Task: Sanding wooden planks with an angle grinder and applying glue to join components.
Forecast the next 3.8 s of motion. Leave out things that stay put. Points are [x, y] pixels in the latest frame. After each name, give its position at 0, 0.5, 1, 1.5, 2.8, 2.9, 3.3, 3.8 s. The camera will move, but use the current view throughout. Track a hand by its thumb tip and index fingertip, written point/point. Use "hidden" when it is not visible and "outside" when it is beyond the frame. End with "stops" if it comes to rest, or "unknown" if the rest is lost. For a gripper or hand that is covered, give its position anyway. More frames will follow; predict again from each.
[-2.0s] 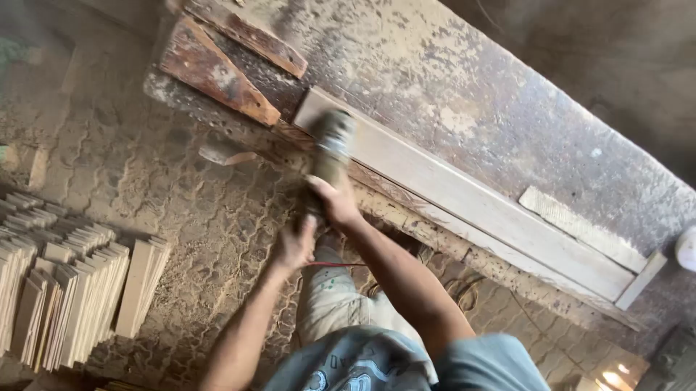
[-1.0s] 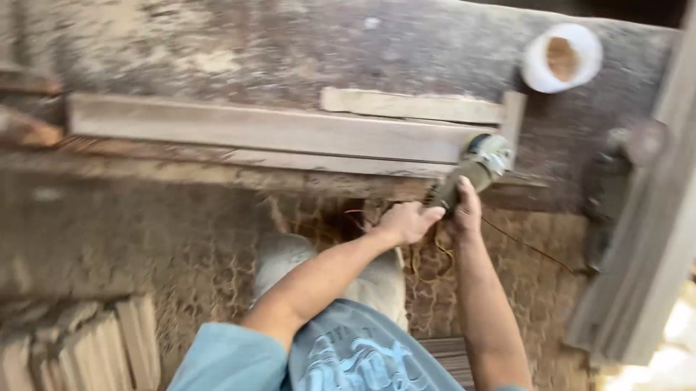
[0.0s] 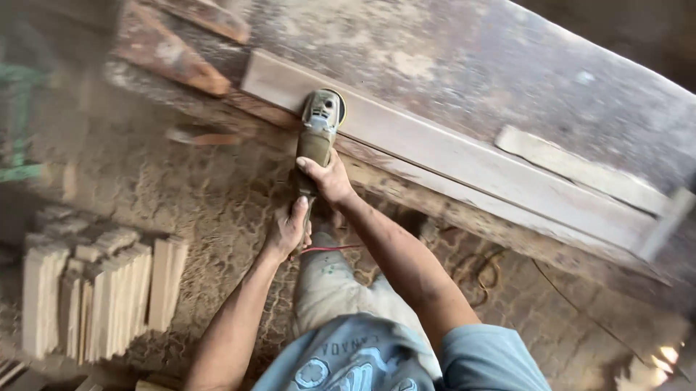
olive angle grinder with yellow-rimmed sanding pad: [315, 143] [571, 247] [385, 176] [263, 154] [282, 139] [332, 160] [541, 242] [604, 298]
left hand: [301, 199]/[310, 217] [586, 294]/[545, 291] [366, 232]/[359, 250] [254, 204]/[268, 227] [282, 188]/[302, 208] [333, 211]/[339, 223] [578, 305]/[546, 305] [631, 385]/[618, 358]
right hand: [294, 161]/[306, 153] [605, 258]/[594, 254] [369, 196]/[373, 186] [232, 175]/[244, 167] [286, 157]/[284, 144] [348, 182]/[345, 170] [584, 267]/[580, 252] outside

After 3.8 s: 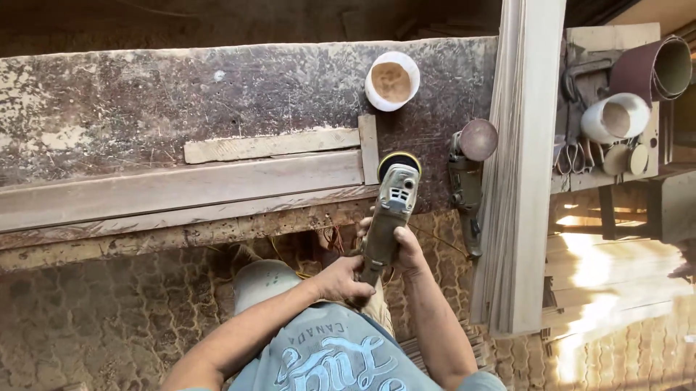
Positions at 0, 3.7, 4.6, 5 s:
olive angle grinder with yellow-rimmed sanding pad: [389, 223] [440, 192] stops
long pale wooden plank: [535, 147] [535, 147] [534, 180] [561, 193]
left hand: [375, 294]/[369, 275] [152, 321]/[136, 310] [287, 265]/[280, 273] [331, 282]/[317, 286]

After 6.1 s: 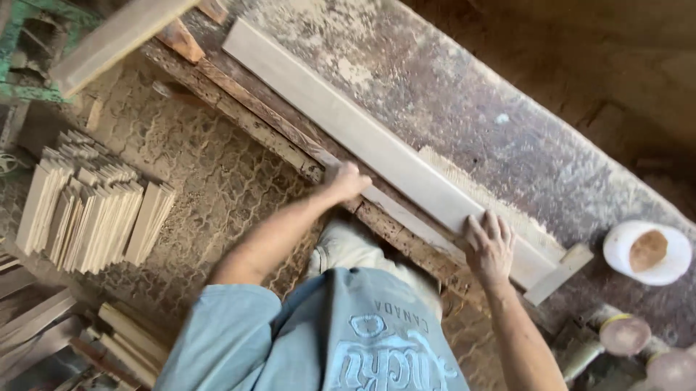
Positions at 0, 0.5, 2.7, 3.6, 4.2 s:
olive angle grinder with yellow-rimmed sanding pad: [587, 352] [587, 352] [587, 352] [437, 255] [406, 233]
long pale wooden plank: [391, 161] [365, 163] [367, 152] stops
left hand: [362, 181]/[354, 184] [305, 141]/[306, 129] [217, 87]/[213, 79] [404, 312]/[400, 300] [371, 284]/[359, 274]
right hand: [462, 244]/[470, 216] [460, 248]/[460, 221] [457, 320]/[478, 332] [440, 264]/[446, 252] [394, 242]/[399, 232]

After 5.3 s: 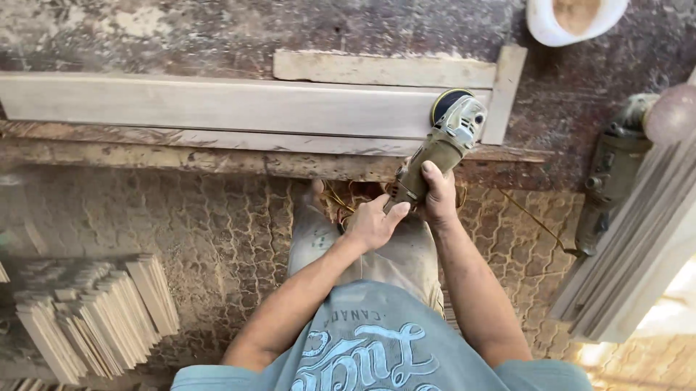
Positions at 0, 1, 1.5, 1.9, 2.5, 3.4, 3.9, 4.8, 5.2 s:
olive angle grinder with yellow-rimmed sanding pad: [435, 157] [314, 147] [10, 135] [59, 145] outside [444, 167] [169, 153] [39, 159] [85, 164]
left hand: [406, 206]/[395, 214] [280, 204]/[283, 211] [54, 191]/[87, 210] [61, 206]/[90, 220] [18, 203]/[52, 218] [393, 214]/[383, 219] [164, 211]/[175, 228] [20, 215]/[56, 221] [101, 224]/[116, 248]
right hand: [421, 163]/[424, 155] [303, 162]/[311, 148] outside [33, 169]/[47, 154] outside [443, 168]/[437, 162] [142, 173]/[149, 159] [8, 180]/[25, 168] [70, 190]/[82, 172]

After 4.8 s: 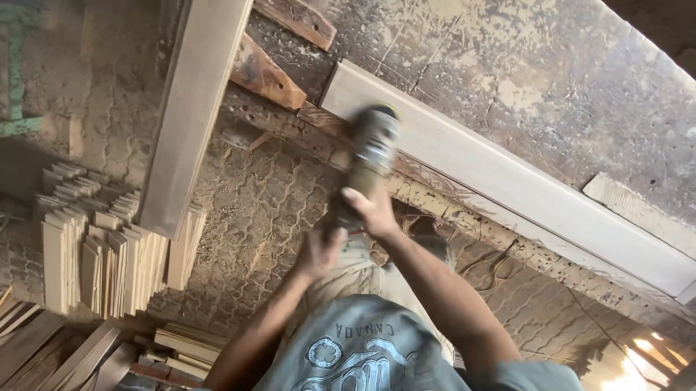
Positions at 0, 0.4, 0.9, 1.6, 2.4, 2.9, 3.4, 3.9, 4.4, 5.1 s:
olive angle grinder with yellow-rimmed sanding pad: [364, 174] [409, 200] [664, 326] [392, 204] [524, 273] [688, 378] outside outside outside outside
long pale wooden plank: [506, 181] [506, 181] [506, 181] [506, 181] [506, 181] [506, 181] [506, 181] [509, 199] [540, 314] [423, 235]
left hand: [345, 232]/[346, 236] [386, 256]/[375, 277] [644, 360]/[593, 337] [374, 254]/[370, 274] [494, 318]/[467, 321] outside/[621, 385] outside/[613, 375] [562, 218]/[537, 198] [587, 319]/[557, 309] [424, 264]/[408, 244]
right hand: [336, 187]/[341, 175] [390, 221]/[395, 202] [662, 321]/[646, 304] [373, 227]/[377, 210] [512, 292]/[513, 277] [676, 372]/[671, 362] outside outside [666, 364]/[652, 331] [520, 263]/[505, 239]

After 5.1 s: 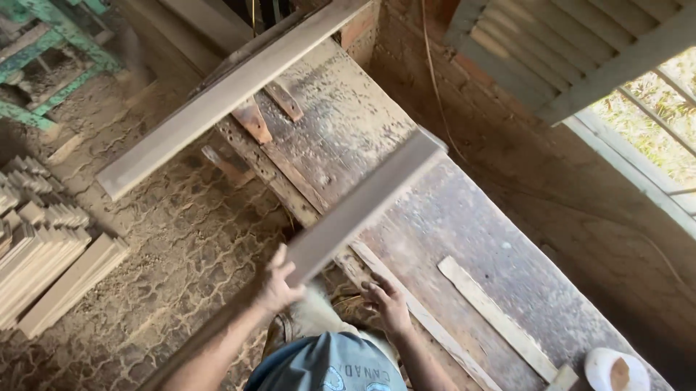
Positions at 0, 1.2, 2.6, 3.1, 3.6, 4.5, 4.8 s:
long pale wooden plank: [310, 252] hidden [252, 95] [252, 95] hidden hidden hidden
long pale wooden plank: outside outside [563, 360] [505, 229] [495, 172] [407, 242] [409, 246]
left hand: [303, 280]/[296, 256] [334, 202]/[321, 186] [497, 344]/[475, 321] [492, 183]/[467, 199] [536, 193]/[526, 186] [418, 281]/[407, 259] [400, 287]/[398, 257]
right hand: [374, 286]/[371, 274] outside outside [469, 336]/[522, 319] [433, 325]/[452, 305] [428, 387]/[442, 381] outside

